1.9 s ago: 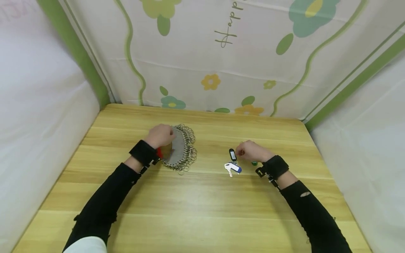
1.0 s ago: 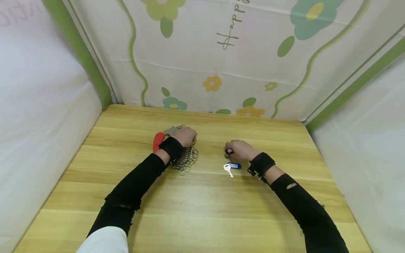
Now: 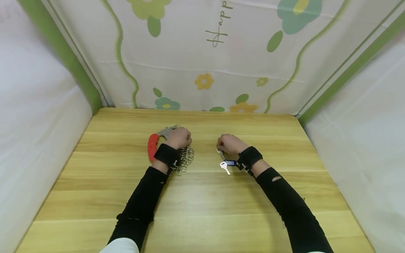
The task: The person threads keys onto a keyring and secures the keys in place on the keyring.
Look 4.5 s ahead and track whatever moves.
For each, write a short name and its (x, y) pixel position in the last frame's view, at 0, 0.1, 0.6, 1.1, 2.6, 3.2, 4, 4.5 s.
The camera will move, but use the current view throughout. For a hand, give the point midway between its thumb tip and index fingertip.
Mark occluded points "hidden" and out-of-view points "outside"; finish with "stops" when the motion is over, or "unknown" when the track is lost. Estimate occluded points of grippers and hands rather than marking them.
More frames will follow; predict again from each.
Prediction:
key with black tag: (220, 152) (220, 151) (217, 140) (214, 134) hidden (198, 135) hidden hidden
right hand: (218, 149) (218, 146) (219, 135) (210, 127) (193, 137) (191, 140) stops

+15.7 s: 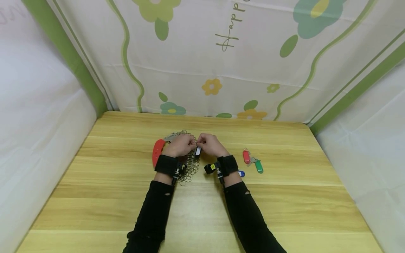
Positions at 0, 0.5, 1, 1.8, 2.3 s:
key with black tag: (198, 152) (198, 153) (207, 153) (202, 142) (204, 143)
right hand: (196, 145) (196, 146) (199, 146) (199, 141) (227, 141)

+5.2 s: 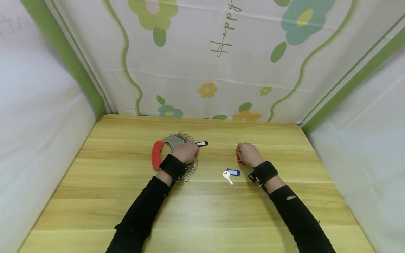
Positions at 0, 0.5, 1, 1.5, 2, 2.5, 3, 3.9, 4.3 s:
key with red tag: (239, 157) (236, 158) (241, 162) (233, 151) (228, 146) (222, 149) (212, 154) (201, 157) (200, 158)
right hand: (238, 151) (238, 153) (236, 150) (233, 145) (227, 138) (217, 140) (206, 146) (197, 149) (195, 149)

